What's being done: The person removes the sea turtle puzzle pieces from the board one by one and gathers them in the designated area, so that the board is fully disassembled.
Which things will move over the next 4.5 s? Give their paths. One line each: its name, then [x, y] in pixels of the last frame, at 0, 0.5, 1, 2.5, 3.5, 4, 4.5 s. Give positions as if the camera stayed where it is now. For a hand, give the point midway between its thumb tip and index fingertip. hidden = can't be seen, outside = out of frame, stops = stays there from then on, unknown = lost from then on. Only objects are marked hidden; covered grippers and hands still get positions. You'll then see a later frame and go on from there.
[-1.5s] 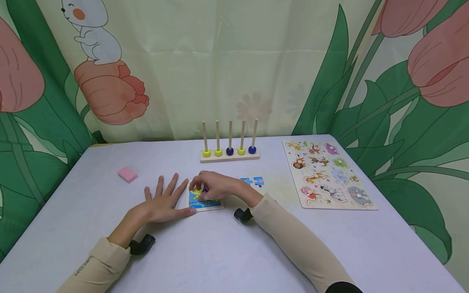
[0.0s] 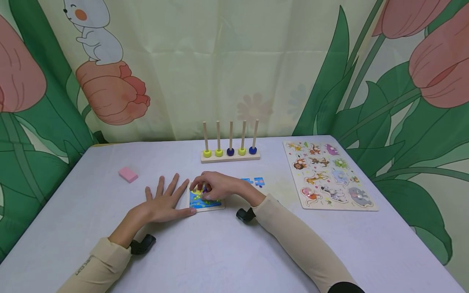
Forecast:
blue and yellow turtle neck puzzle piece: [196, 195] [195, 194] [195, 192] [220, 186] [234, 195] stops
right hand: [198, 195] [196, 196] [196, 197] [223, 188] [236, 196] stops

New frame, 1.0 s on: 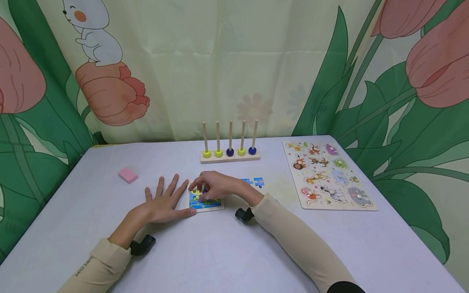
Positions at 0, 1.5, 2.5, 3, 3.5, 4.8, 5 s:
blue and yellow turtle neck puzzle piece: [195, 193] [220, 187] [234, 195] [234, 195] [234, 196] hidden hidden
right hand: [196, 197] [222, 188] [235, 196] [235, 197] [235, 198] [216, 194] [213, 194]

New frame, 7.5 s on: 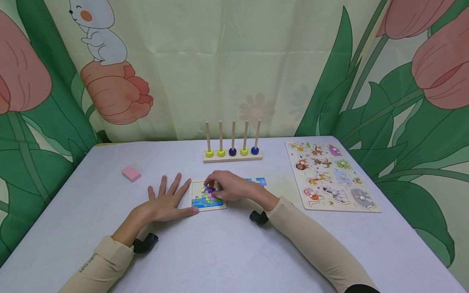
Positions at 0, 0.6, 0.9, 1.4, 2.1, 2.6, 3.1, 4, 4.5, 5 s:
purple and green turtle body puzzle piece: [208, 193] [208, 192] [209, 192] [209, 192] [217, 193] [229, 192] [245, 192] [249, 193] stops
right hand: [210, 192] [209, 193] [209, 193] [210, 193] [221, 192] [232, 192] [247, 192] [253, 194] stops

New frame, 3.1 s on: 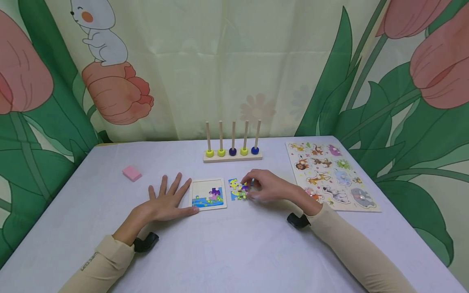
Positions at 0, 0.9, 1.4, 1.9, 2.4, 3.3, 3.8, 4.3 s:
right hand: [247, 191] [253, 194] [253, 194] [253, 194] [247, 193] [223, 193] [216, 195] [216, 195]

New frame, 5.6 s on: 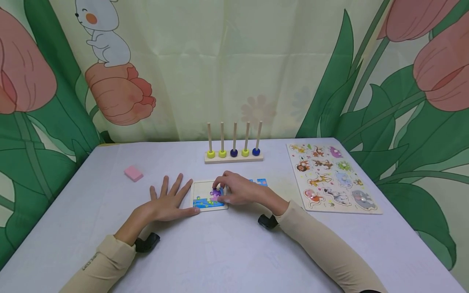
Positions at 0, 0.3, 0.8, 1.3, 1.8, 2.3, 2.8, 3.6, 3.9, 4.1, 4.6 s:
purple and blue turtle shell puzzle piece: [218, 192] [218, 192] [218, 192] [218, 192] [218, 192] [218, 192] [219, 192] [236, 188] [245, 188] [251, 189] [263, 193]
right hand: [217, 196] [218, 195] [218, 195] [218, 195] [219, 195] [219, 194] [220, 194] [238, 191] [246, 191] [253, 191] [266, 194]

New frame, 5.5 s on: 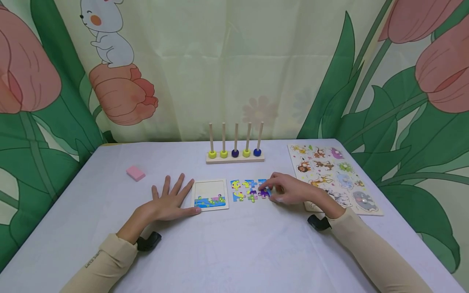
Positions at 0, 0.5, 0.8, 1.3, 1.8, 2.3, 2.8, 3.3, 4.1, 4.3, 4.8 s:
right hand: [268, 195] [268, 195] [268, 195] [261, 193] [236, 196] [215, 199] [207, 201] stops

